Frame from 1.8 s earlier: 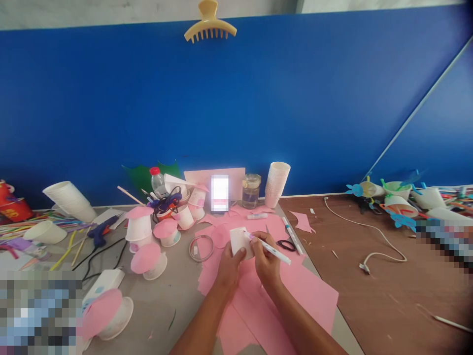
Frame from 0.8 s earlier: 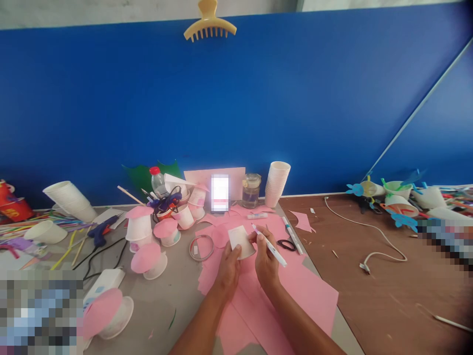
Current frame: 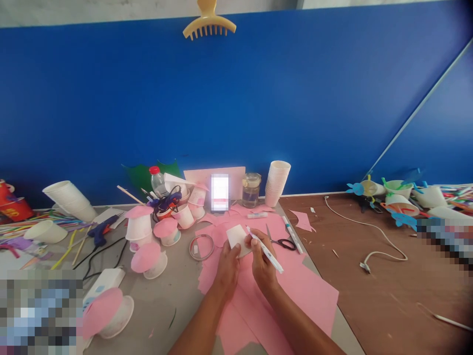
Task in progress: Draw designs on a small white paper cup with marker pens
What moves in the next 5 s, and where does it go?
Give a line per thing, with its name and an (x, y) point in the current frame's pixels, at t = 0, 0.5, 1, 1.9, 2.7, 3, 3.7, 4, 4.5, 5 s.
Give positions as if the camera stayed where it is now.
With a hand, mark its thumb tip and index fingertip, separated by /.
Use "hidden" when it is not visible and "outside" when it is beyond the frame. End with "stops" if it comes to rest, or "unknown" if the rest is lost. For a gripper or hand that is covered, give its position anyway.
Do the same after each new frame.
white marker with pink tip: (266, 250) (267, 253) (268, 252) (267, 235) (264, 239) stops
left hand: (241, 243)/(243, 238) (247, 243)/(250, 237) (236, 241)/(244, 239) stops
right hand: (256, 240)/(250, 232) (255, 241)/(248, 234) (255, 240)/(247, 236) (256, 233)/(253, 236) (251, 241)/(249, 243) (250, 242)/(248, 243) (248, 241)/(247, 244) (249, 245)/(248, 249) (250, 240)/(249, 243) (250, 239)/(248, 242)

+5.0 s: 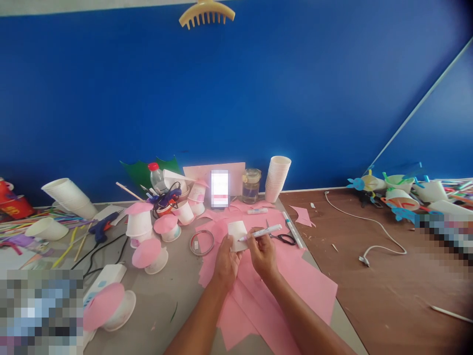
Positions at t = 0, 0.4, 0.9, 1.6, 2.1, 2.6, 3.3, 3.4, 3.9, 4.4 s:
white marker with pink tip: (262, 232) (263, 231) (266, 229) (267, 228) (265, 228) (276, 230) (269, 239) (269, 239) (267, 246) (273, 223)
right hand: (249, 234)/(248, 237) (251, 232)/(249, 236) (254, 229)/(252, 233) (254, 228)/(254, 231) (254, 230)/(254, 236) (263, 225)/(260, 225) (257, 231)/(257, 223) (257, 231)/(257, 222) (257, 233)/(254, 227) (263, 224)/(262, 232)

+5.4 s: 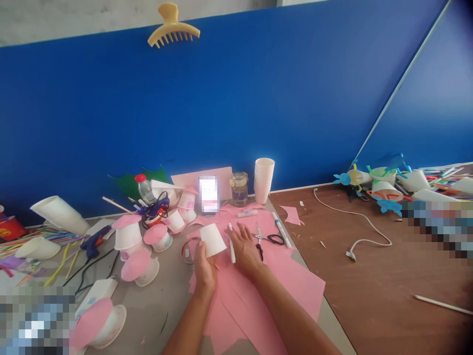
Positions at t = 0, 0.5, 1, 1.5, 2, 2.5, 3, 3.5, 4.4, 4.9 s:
white marker with pink tip: (231, 247) (233, 246) (237, 246) (244, 240) (257, 241) (245, 249) (256, 237) (251, 236) (249, 243) (249, 246)
left hand: (203, 239)/(207, 239) (208, 240)/(210, 239) (218, 242)/(210, 233) (221, 247)/(208, 234) (224, 254)/(225, 247) (226, 253)/(229, 245) (225, 250)/(225, 247) (229, 253)/(229, 248) (237, 255)/(242, 259) (235, 255)/(240, 258)
right hand: (236, 249)/(225, 231) (235, 244)/(227, 232) (239, 242)/(231, 232) (244, 236)/(238, 223) (242, 231)/(239, 228) (227, 243)/(226, 241) (244, 230)/(236, 236) (243, 228)/(240, 244) (254, 223)/(246, 229) (255, 223)/(251, 244)

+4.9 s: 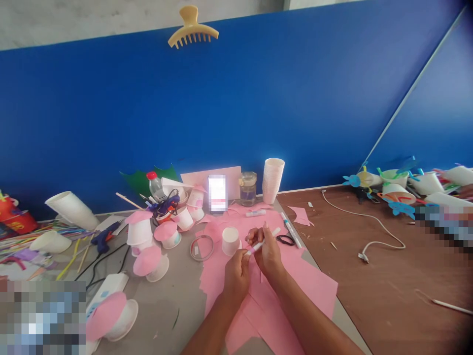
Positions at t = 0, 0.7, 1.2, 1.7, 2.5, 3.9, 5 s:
white marker with blue tip: (290, 230) (290, 230) (290, 230) (286, 224) (239, 245) (244, 276) (280, 229)
left hand: (246, 253)/(250, 257) (246, 256)/(251, 262) (241, 251)/(246, 255) (249, 256)/(245, 247) (231, 250)/(237, 251) (203, 234)/(208, 249) (240, 247)/(223, 230)
right hand: (266, 221)/(262, 242) (263, 226)/(259, 247) (271, 222)/(260, 230) (286, 229)/(287, 222) (245, 245)/(244, 243) (233, 280)/(240, 276) (269, 221)/(262, 214)

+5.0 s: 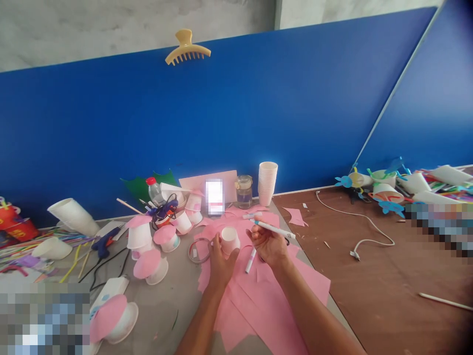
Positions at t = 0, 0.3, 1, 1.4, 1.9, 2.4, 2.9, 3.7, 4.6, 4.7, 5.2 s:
small white paper cup: (230, 241) (231, 240) (226, 237) (222, 240) stops
white marker with blue tip: (274, 230) (263, 233) (251, 243) (250, 248) (252, 253) (249, 257) stops
left hand: (237, 248)/(221, 232) (237, 249)/(226, 233) (219, 237)/(223, 230) (213, 235)/(223, 233) (208, 235)/(217, 235) (209, 236)/(217, 236) stops
right hand: (264, 223)/(257, 216) (247, 231)/(248, 223) (236, 242)/(238, 226) (237, 242)/(238, 227) (237, 243)/(237, 243) (233, 249)/(231, 247) (232, 251)/(231, 249) stops

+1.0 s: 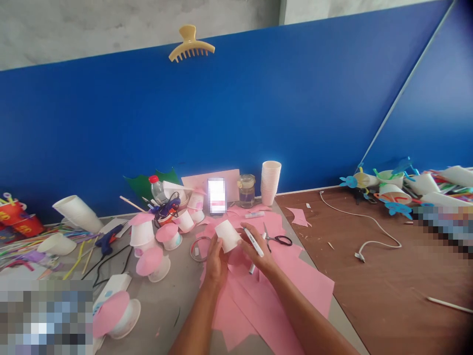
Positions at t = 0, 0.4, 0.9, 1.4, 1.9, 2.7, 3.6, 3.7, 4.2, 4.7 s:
white marker with blue tip: (253, 243) (252, 247) (255, 253) stops
left hand: (221, 236)/(225, 229) (215, 234)/(225, 231) (210, 234)/(219, 234) (211, 235)/(219, 235) (211, 236)/(220, 235) (216, 237)/(218, 236) (216, 237)/(217, 236) (217, 237)/(217, 236) (213, 236)/(217, 236) (211, 236)/(218, 236)
right hand: (239, 242)/(241, 225) (239, 242)/(241, 226) (240, 242)/(239, 243) (235, 248)/(233, 246) (235, 250)/(233, 248) (235, 248)/(233, 247) (233, 250)/(232, 249) (233, 251)/(231, 251) (235, 250)/(232, 250) (236, 247)/(234, 245)

